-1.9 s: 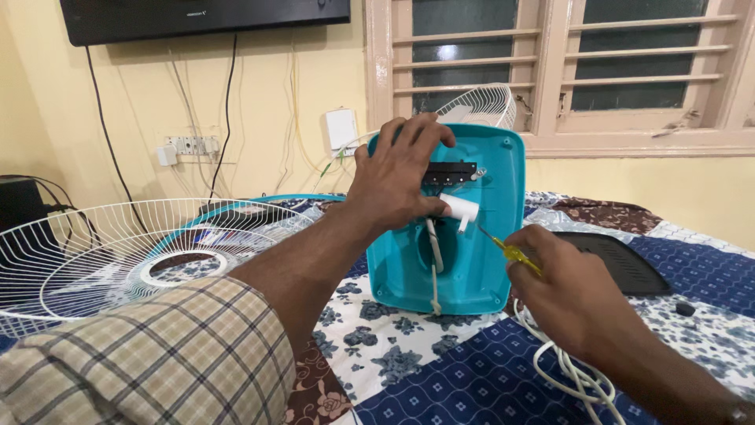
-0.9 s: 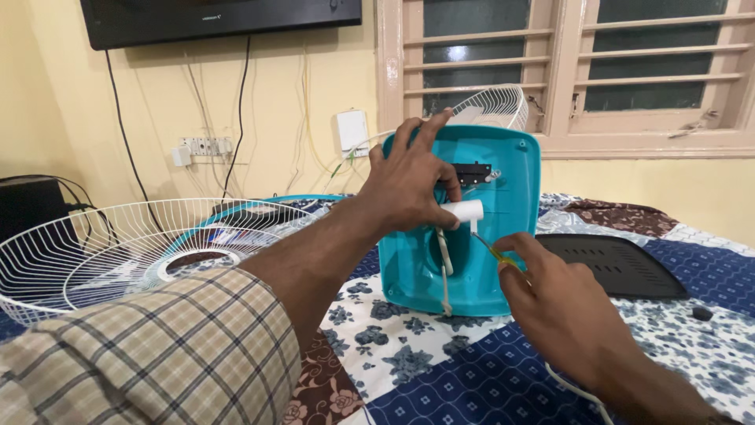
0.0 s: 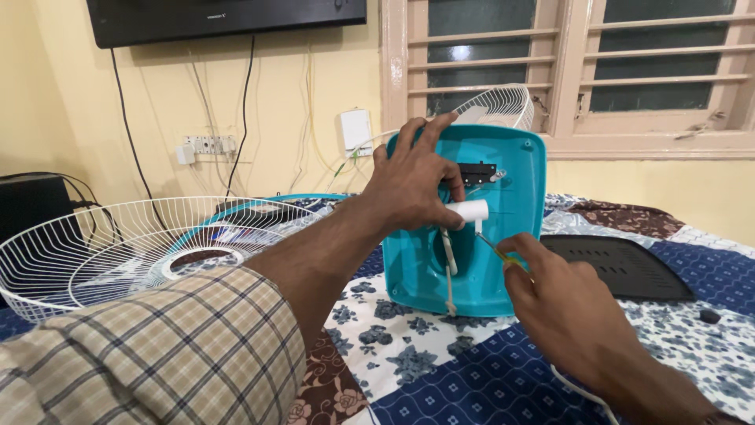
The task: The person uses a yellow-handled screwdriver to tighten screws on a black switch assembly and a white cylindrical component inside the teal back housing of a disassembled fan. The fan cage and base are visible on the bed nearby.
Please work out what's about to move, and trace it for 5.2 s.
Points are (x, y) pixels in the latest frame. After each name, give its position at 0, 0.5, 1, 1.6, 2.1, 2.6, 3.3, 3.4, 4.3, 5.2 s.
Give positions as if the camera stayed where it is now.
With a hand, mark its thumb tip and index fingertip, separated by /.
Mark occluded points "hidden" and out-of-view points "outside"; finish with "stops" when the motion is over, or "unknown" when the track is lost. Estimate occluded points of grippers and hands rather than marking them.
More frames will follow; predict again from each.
yellow-handled screwdriver: (507, 260) (500, 255) (503, 264) (520, 257) (514, 258) (506, 260) (537, 249) (548, 239) (513, 256) (511, 255)
right hand: (510, 269)/(506, 253) (508, 260)/(503, 263) (527, 266)/(494, 264) (522, 271)/(526, 259) (519, 271)/(521, 268) (529, 262)/(499, 275) (556, 249)/(524, 253) (557, 229)/(529, 243) (517, 266)/(510, 252) (512, 269)/(507, 251)

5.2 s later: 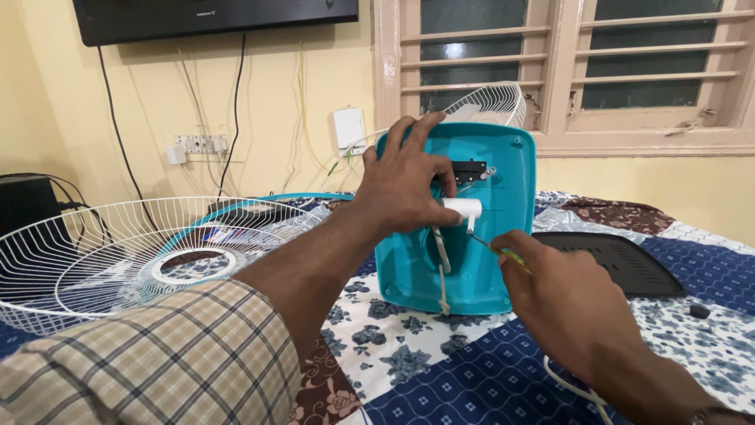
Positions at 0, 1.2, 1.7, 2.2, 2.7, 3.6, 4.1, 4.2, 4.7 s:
yellow-handled screwdriver: (505, 254) (489, 251) (495, 265) (532, 229) (507, 257) (493, 251) (491, 248) (495, 252) (548, 216)
left hand: (448, 228)/(442, 201) (448, 207)/(442, 191) (448, 193)/(443, 139) (453, 221)/(438, 118) (456, 220)/(440, 118) (460, 219)/(442, 117) (463, 207)/(442, 120) (462, 207)/(443, 118) (456, 192)/(433, 115)
right hand: (506, 267)/(501, 250) (500, 254)/(488, 261) (513, 267)/(484, 265) (540, 247)/(544, 237) (508, 272)/(502, 250) (496, 254)/(495, 249) (518, 255)/(483, 247) (515, 256)/(482, 248) (539, 229)/(552, 219)

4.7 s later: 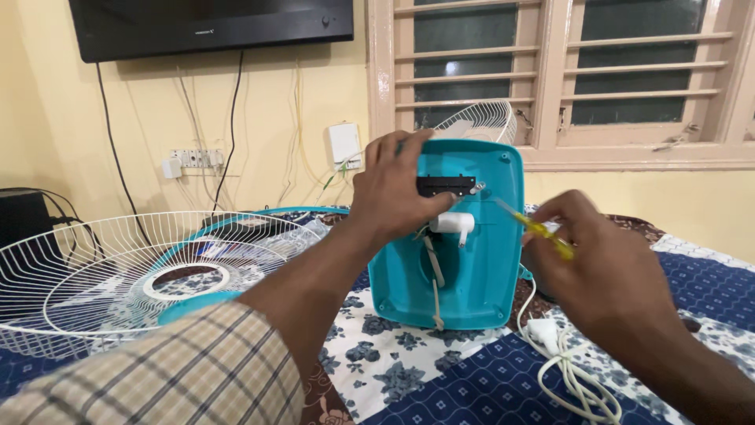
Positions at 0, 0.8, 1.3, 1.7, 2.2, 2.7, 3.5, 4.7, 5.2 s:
yellow-handled screwdriver: (538, 229) (506, 264) (481, 264) (483, 267) (515, 279) (483, 299) (471, 287) (472, 284) (467, 278)
left hand: (448, 205)/(425, 130) (426, 280)/(390, 250) (434, 229)/(420, 216) (441, 236)/(422, 234) (429, 255)/(408, 252) (481, 261)/(482, 271) (473, 289)/(476, 280) (468, 291)/(475, 277) (465, 282)/(476, 278)
right hand: (530, 242)/(542, 232) (498, 276)/(499, 257) (488, 267)/(482, 279) (498, 267)/(470, 259) (514, 267)/(501, 285) (504, 287)/(508, 287) (523, 231)/(551, 209) (513, 235)/(508, 230) (514, 237)/(507, 231)

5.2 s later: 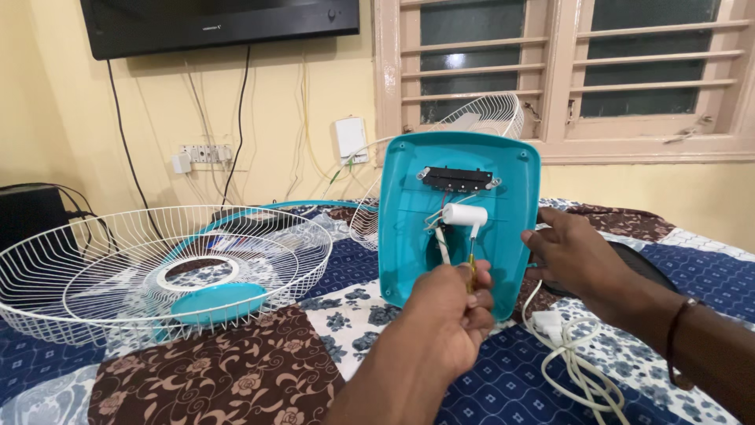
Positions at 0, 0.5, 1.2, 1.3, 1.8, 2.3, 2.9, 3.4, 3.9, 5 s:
left hand: (470, 273)/(481, 269) (475, 274)/(488, 286) (471, 272)/(466, 285) (483, 274)/(493, 274) (469, 266)/(487, 260) (469, 266)/(488, 258) (469, 268)/(492, 260) (470, 271)/(491, 263) (468, 270)/(489, 263) (476, 267)/(491, 271)
right hand: (520, 228)/(512, 223) (518, 229)/(513, 230) (519, 233)/(527, 229) (521, 232)/(523, 224) (522, 234)/(519, 229) (521, 233)/(520, 224) (520, 231)/(521, 226) (521, 231)/(522, 226) (521, 231)/(523, 224) (523, 239)/(526, 238)

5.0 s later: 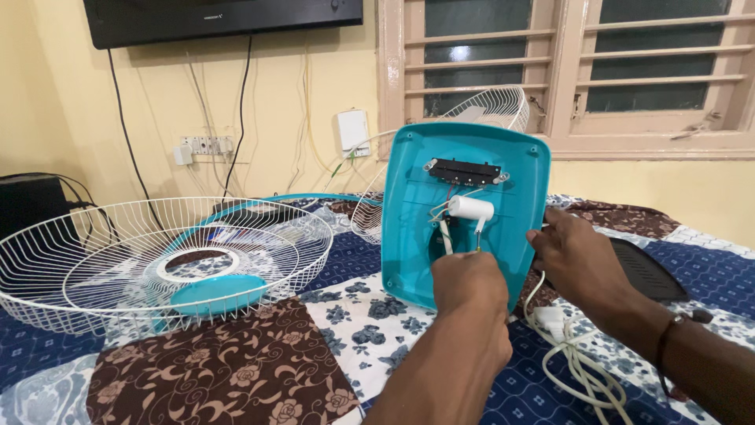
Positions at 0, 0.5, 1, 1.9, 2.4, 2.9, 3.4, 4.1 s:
left hand: (481, 263)/(497, 267) (485, 263)/(473, 265) (482, 272)/(480, 273) (472, 260)/(490, 255) (475, 262)/(494, 256) (471, 261)/(495, 253) (473, 260)/(493, 253) (464, 255)/(475, 250)

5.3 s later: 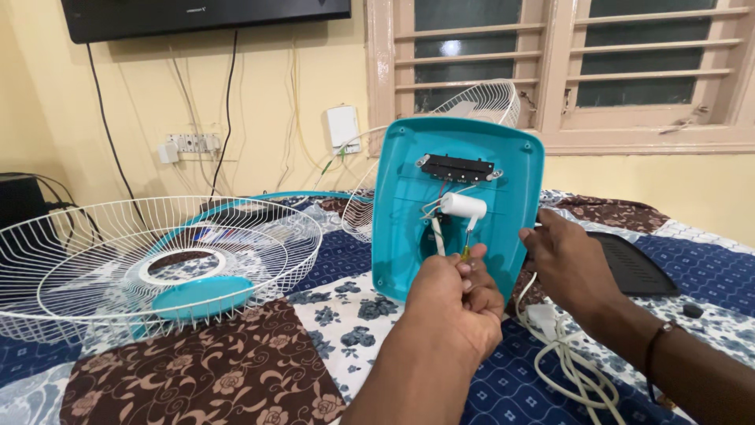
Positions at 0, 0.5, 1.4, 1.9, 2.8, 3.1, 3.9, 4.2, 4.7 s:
yellow-handled screwdriver: (465, 254) (468, 250) hidden hidden (498, 279) (523, 308) (500, 285) (485, 265) (480, 259)
left hand: (469, 263)/(478, 251) (472, 256)/(480, 244) (470, 241)/(469, 251) (484, 254)/(470, 248) (486, 282)/(498, 305) (448, 231)/(429, 229) (444, 217)/(432, 113) (447, 218)/(433, 113) (443, 223)/(439, 115)
right hand: (526, 234)/(526, 228) (522, 236)/(527, 228) (522, 238)/(525, 228) (522, 240)/(527, 230) (502, 274)/(491, 305) (526, 283)/(506, 295) (497, 272)/(480, 291) (479, 270)/(485, 265) (477, 259)/(479, 243)

